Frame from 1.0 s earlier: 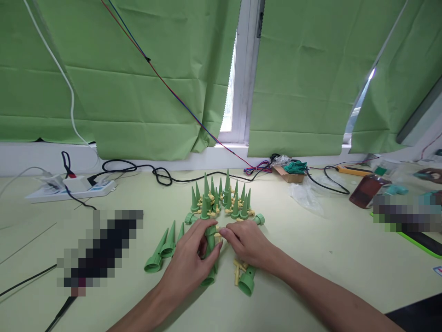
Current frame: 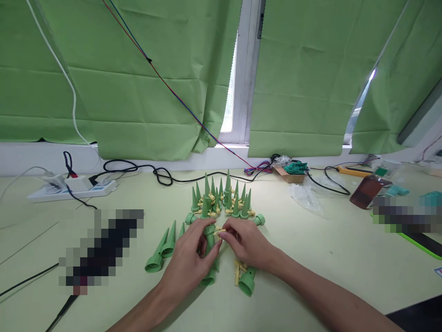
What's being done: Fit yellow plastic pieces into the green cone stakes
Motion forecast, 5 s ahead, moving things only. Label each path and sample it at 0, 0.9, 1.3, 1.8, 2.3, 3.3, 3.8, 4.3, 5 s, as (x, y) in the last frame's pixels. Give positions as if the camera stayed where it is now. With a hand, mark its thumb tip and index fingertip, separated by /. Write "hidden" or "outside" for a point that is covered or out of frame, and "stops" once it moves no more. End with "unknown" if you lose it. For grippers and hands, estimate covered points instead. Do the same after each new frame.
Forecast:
right hand: (222, 233)/(228, 241) (222, 228)/(234, 243) (222, 235)/(220, 233) (222, 231)/(231, 242) (221, 233)/(221, 233) (221, 231)/(222, 234) (222, 232)/(221, 235) (221, 233)/(219, 231) (222, 230)/(225, 239)

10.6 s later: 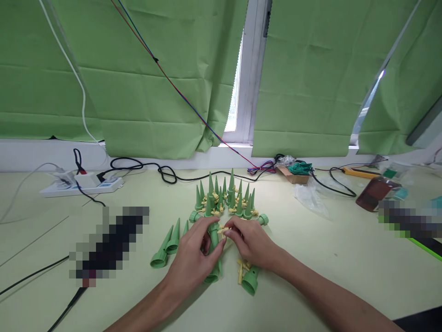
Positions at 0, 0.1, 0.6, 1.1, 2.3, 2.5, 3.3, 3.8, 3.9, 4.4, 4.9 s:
green cone stake: (214, 237) (214, 237) (215, 237) (215, 237) (209, 239) (212, 239) (231, 222) (232, 225) (232, 227) (234, 230) (239, 214)
yellow plastic valve piece: (223, 231) (223, 230) (222, 231) (222, 232) (210, 217) (210, 218) (218, 221) (221, 236) (222, 237) (224, 239) hidden
left hand: (221, 237)/(220, 222) (221, 237)/(221, 223) (221, 239)/(221, 224) (221, 238)/(221, 223) (211, 215)/(208, 215) (212, 215)/(208, 216) (223, 231)/(219, 230) (224, 238)/(220, 246) (224, 239)/(218, 250) (225, 241)/(223, 245) (225, 245)/(226, 250)
right hand: (227, 231)/(227, 236) (228, 231)/(228, 236) (228, 230)/(230, 238) (227, 230)/(230, 238) (217, 259)/(220, 251) (216, 260)/(221, 252) (235, 221)/(239, 231) (233, 224)/(236, 232) (233, 224)/(238, 233) (234, 222)/(239, 230) (241, 210)/(244, 215)

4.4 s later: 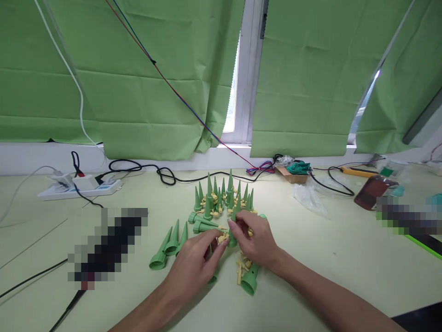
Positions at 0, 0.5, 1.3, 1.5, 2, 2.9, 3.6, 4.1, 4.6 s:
green cone stake: (233, 231) (237, 215) (238, 183) (240, 180) (234, 179) (232, 181) (231, 182) (231, 184) (230, 187)
left hand: (224, 242)/(222, 246) (224, 245)/(225, 251) (227, 252)/(227, 264) stops
right hand: (232, 223)/(237, 231) (239, 210)/(242, 215) (238, 177)/(241, 182) (240, 170)/(243, 176) (234, 171)/(238, 176) (232, 173)/(236, 179) (232, 172)/(238, 179) (230, 175)/(234, 180) (230, 185)/(234, 190)

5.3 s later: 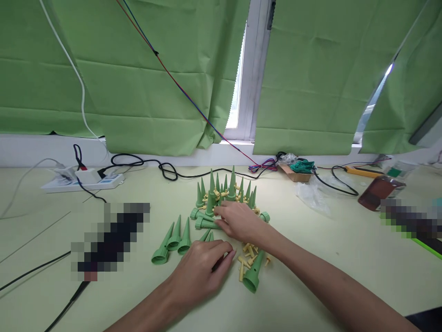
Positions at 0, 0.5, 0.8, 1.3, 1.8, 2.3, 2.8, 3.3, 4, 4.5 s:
green cone stake: (207, 223) (207, 224) (208, 221) (224, 221) (226, 237) (222, 235) (221, 239) (222, 239) (221, 236) (220, 235)
left hand: (230, 252)/(226, 268) (229, 251)/(226, 266) (227, 246)/(227, 259) (223, 237)/(226, 228) (226, 242)/(229, 234) (226, 238)/(213, 249) (226, 238)/(214, 251) (228, 242)/(214, 254) (223, 239)/(216, 249) (223, 235)/(222, 227)
right hand: (218, 219)/(221, 222) (218, 229)/(220, 226) (221, 223)/(224, 224) (235, 214)/(236, 221) (233, 220)/(234, 227) (239, 223)/(243, 229) (243, 238)/(253, 236) (243, 238)/(250, 238) (237, 234)/(243, 238) (234, 230)/(236, 234)

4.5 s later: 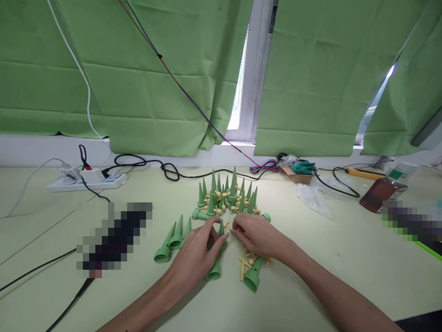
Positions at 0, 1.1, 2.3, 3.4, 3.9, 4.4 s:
green cone stake: (222, 234) (221, 238) (222, 236) (216, 225) stops
yellow plastic valve piece: (231, 231) (226, 226) (228, 221) (225, 226) stops
left hand: (224, 234)/(224, 227) (219, 227)/(220, 237) (222, 228)/(220, 228) (219, 222)/(217, 229) (219, 224)/(217, 229) (221, 226)/(215, 235)
right hand: (235, 230)/(237, 234) (228, 231)/(228, 226) (236, 220)/(235, 224) (231, 228)/(232, 233) stops

